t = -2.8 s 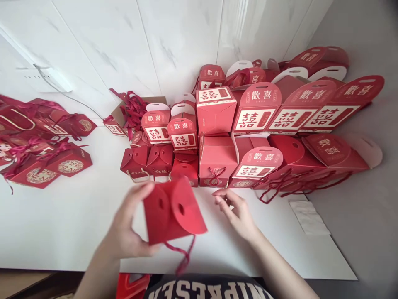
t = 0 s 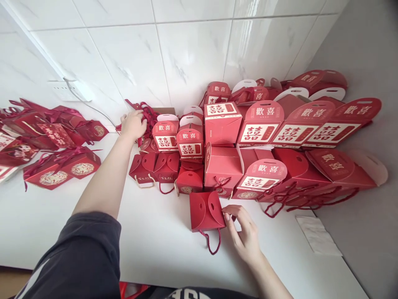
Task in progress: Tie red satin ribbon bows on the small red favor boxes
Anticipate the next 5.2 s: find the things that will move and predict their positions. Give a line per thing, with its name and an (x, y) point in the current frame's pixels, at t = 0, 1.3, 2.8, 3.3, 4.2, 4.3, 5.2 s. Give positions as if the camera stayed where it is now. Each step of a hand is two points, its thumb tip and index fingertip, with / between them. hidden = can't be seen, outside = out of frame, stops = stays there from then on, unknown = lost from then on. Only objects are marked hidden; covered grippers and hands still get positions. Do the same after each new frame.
red satin ribbon: hidden (219, 226) (210, 219) (227, 231) (241, 215) (244, 217) (246, 226)
left hand: (151, 123)/(148, 117) (202, 219)/(198, 222) (193, 226)/(186, 234) (198, 239)/(193, 247) (203, 205)/(202, 208) (202, 204)/(203, 208) (208, 209)/(211, 202)
right hand: (228, 216)/(223, 215) (228, 213)/(223, 210) (235, 221)/(228, 210) (256, 218)/(254, 218) (227, 206)/(232, 220) (230, 205)/(236, 220) (230, 201)/(240, 213)

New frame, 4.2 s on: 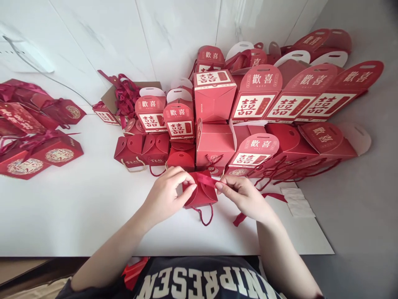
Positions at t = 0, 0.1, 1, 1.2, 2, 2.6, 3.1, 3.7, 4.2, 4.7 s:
small red favor box with cord handles: (201, 191) (201, 191) (201, 190) (201, 190) (201, 191) (194, 190) stops
red satin ribbon: (230, 191) (233, 193) (235, 201) (233, 201) (226, 208) (219, 207) stops
left hand: (193, 185)/(192, 188) (192, 184)/(193, 187) (198, 188)/(201, 182) (197, 186)/(200, 182) (198, 186)/(200, 183) (179, 175)/(180, 179) (187, 196)/(182, 181) (172, 192)/(170, 183) (171, 192)/(169, 183) (172, 177)/(172, 187)
right hand: (217, 184)/(221, 197) (219, 183)/(225, 196) (220, 179)/(229, 189) (219, 181)/(228, 189) (205, 179)/(217, 188) (207, 181)/(207, 184) (196, 181)/(194, 186) (182, 181)/(186, 189) (183, 179)/(189, 188) (181, 179)/(184, 188)

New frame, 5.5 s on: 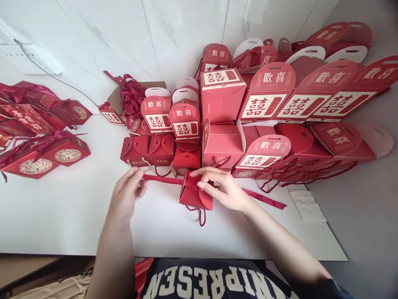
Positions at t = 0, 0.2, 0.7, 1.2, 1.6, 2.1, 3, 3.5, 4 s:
small red favor box with cord handles: (197, 192) (195, 190) (196, 190) (200, 193) (200, 193) (200, 193) (196, 198) (188, 204) (184, 203)
red satin ribbon: (190, 184) (195, 186) (200, 188) (199, 187) (201, 188) (201, 189) (193, 193) (195, 193) (189, 164)
left hand: (145, 171)/(144, 177) (125, 175)/(124, 180) (183, 178)/(182, 180) (190, 187)/(179, 189) (189, 191)/(179, 194) (188, 190)/(176, 194) (162, 184)/(162, 191) (162, 197)/(171, 185) (198, 139)/(194, 141)
right hand: (201, 184)/(206, 193) (224, 184)/(225, 191) (216, 191)/(217, 192) (212, 185)/(214, 198) (212, 188)/(220, 196) (212, 188)/(224, 192) (228, 175)/(230, 167) (243, 147)/(257, 124) (203, 151)/(217, 116)

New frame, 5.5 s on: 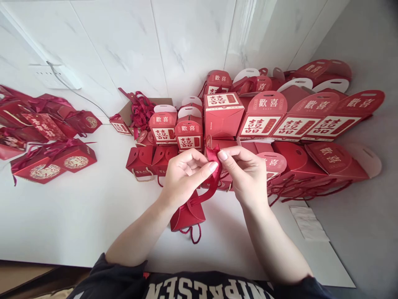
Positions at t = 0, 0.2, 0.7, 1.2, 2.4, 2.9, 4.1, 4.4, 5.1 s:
small red favor box with cord handles: (188, 213) (188, 213) (190, 211) (202, 214) (207, 216) (209, 218) (207, 214) (208, 214) (209, 209)
red satin ribbon: (210, 179) (211, 177) (212, 190) (208, 181) (209, 182) (216, 181) (205, 195) (208, 196) (201, 208)
left hand: (216, 164)/(209, 169) (216, 164)/(206, 168) (189, 227)/(203, 196) (202, 224)/(202, 208) (203, 220)/(209, 216) (211, 218)/(213, 217) (210, 214)/(205, 216) (210, 212)/(209, 213) unknown
right hand: (220, 153)/(217, 158) (220, 153)/(215, 160) (236, 168)/(238, 172) (218, 168)/(218, 171) (217, 167)/(219, 172) (226, 164)/(227, 169) (209, 192)/(211, 196) (223, 193)/(225, 197) (181, 237)/(174, 242)

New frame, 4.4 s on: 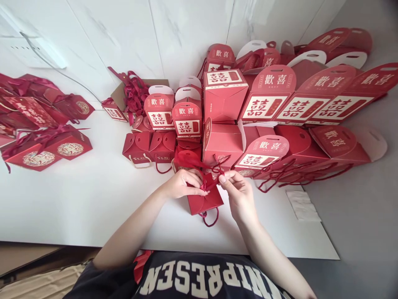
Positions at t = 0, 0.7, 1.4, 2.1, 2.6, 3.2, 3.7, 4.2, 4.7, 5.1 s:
small red favor box with cord handles: (205, 198) (206, 193) (207, 189) (204, 197) (207, 201) (202, 205) (198, 205) (198, 202) (201, 203) (202, 204)
red satin ribbon: (206, 181) (198, 192) (179, 208) (205, 189) (208, 194) (200, 199) (198, 200) (193, 201) (199, 197) (201, 197)
right hand: (221, 178)/(222, 181) (178, 219)/(172, 224) (182, 216)/(175, 213) (245, 179)/(241, 182) (214, 180)/(215, 190) (208, 194)/(210, 191) (209, 204)/(207, 207) (209, 213)/(201, 211) (206, 200)/(203, 189) (207, 199)/(202, 190)

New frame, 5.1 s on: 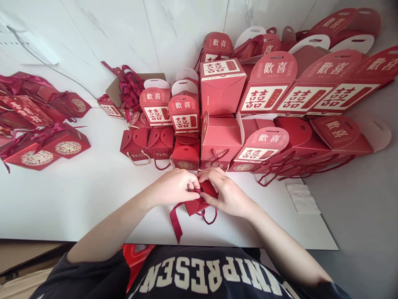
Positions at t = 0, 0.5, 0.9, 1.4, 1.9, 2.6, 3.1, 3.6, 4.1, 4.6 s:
small red favor box with cord handles: (200, 199) (201, 195) (200, 195) (200, 195) (200, 193) (202, 193) (203, 193) (202, 195) (203, 188) (204, 188)
red satin ribbon: (199, 193) (204, 193) (204, 194) (204, 192) (204, 191) (206, 185) (207, 188) (206, 191) (205, 184) (204, 185)
left hand: (197, 195)/(196, 196) (194, 185)/(195, 191) (194, 186)/(194, 192) (194, 187)/(194, 193) (195, 186)/(194, 193) (196, 185)/(194, 194) (197, 189)/(195, 194) (197, 190)/(197, 195) (197, 185)/(198, 187) (195, 186)/(187, 190)
right hand: (205, 194)/(200, 185) (205, 183)/(197, 184) (207, 186)/(202, 185) (211, 186)/(203, 182) (211, 187)/(203, 178) (254, 171)/(245, 170) (222, 179)/(219, 181) (210, 176)/(208, 190) (211, 182)/(222, 188) (217, 177)/(228, 184)

